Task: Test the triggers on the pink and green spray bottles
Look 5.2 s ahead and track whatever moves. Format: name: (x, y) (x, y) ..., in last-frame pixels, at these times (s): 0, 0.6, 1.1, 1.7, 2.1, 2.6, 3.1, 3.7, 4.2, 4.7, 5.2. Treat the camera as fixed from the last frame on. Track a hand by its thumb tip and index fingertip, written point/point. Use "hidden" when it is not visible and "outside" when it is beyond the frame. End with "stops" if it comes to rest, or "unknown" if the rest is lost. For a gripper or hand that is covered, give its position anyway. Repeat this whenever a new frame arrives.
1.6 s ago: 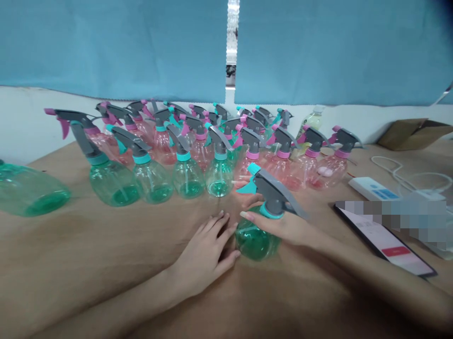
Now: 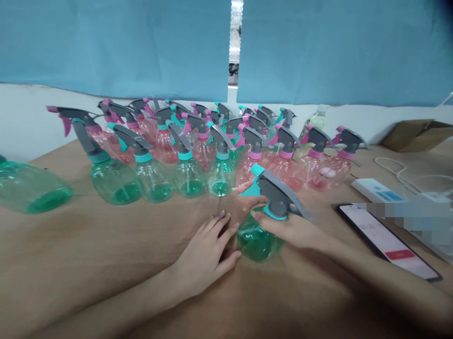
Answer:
right hand: (257, 215)/(242, 192) (259, 216)/(246, 199) (253, 216)/(240, 182) (254, 216)/(242, 184) (254, 214)/(242, 204) (254, 214)/(241, 204) (255, 214)/(241, 192) (261, 218)/(249, 196) (257, 216)/(244, 191) (255, 216)/(240, 186) (255, 216)/(241, 183)

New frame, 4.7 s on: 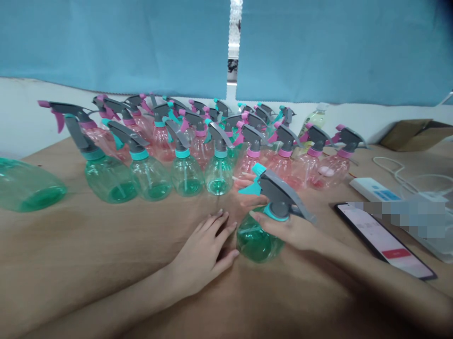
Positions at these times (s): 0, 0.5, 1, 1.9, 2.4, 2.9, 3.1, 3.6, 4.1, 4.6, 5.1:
right hand: (252, 216)/(237, 184) (252, 216)/(239, 182) (251, 213)/(241, 180) (253, 215)/(241, 182) (260, 216)/(250, 202) (253, 216)/(240, 203) (252, 216)/(239, 186) (253, 214)/(239, 186) (252, 214)/(242, 181) (252, 214)/(240, 192) (258, 214)/(245, 192)

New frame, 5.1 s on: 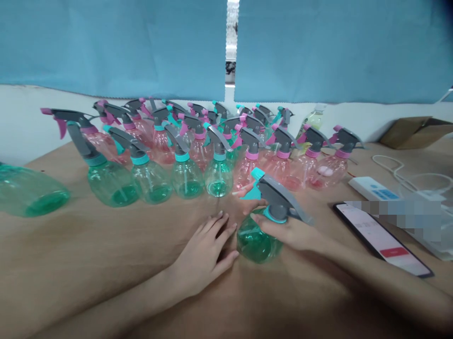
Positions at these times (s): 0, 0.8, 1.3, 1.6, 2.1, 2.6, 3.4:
green spray bottle with grey and teal trigger: (264, 227) (264, 225) (214, 240) (109, 265) (28, 231) (55, 195) (60, 183)
green spray bottle with grey and teal trigger: (107, 174) (107, 174) (107, 174) (107, 174) (107, 174) (110, 186) (107, 195)
left hand: (237, 254)/(236, 226) (234, 253)/(236, 223) (222, 277)/(205, 228) (136, 278)/(114, 245) (40, 246)/(3, 221) (65, 208)/(37, 188) (49, 214)/(28, 196)
right hand: (257, 216)/(244, 195) (250, 217)/(240, 184) (194, 224)/(196, 208) (58, 256)/(73, 226) (51, 216)/(98, 188) (72, 202)/(111, 172) (70, 202)/(99, 179)

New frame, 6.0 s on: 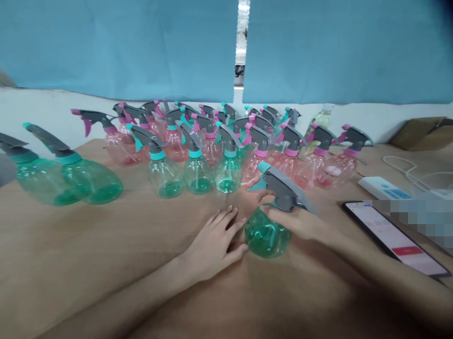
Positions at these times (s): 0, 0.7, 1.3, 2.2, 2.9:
right hand: (267, 208)/(256, 196) (262, 206)/(248, 181) (264, 206)/(255, 203) (266, 205)/(251, 176) (272, 204)/(266, 194)

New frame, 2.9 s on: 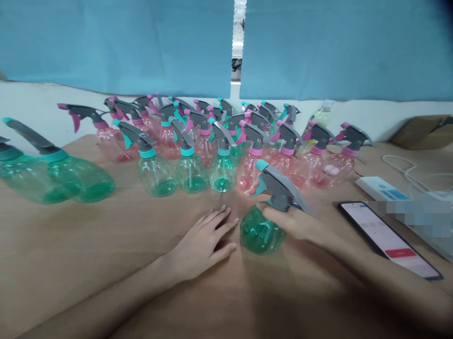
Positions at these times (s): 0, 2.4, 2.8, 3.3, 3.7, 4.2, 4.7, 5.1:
right hand: (262, 207)/(256, 196) (258, 204)/(245, 186) (261, 207)/(247, 184) (262, 206)/(258, 202) (261, 203)/(264, 207) (259, 207)/(244, 176) (257, 207)/(245, 171) (256, 206)/(242, 175)

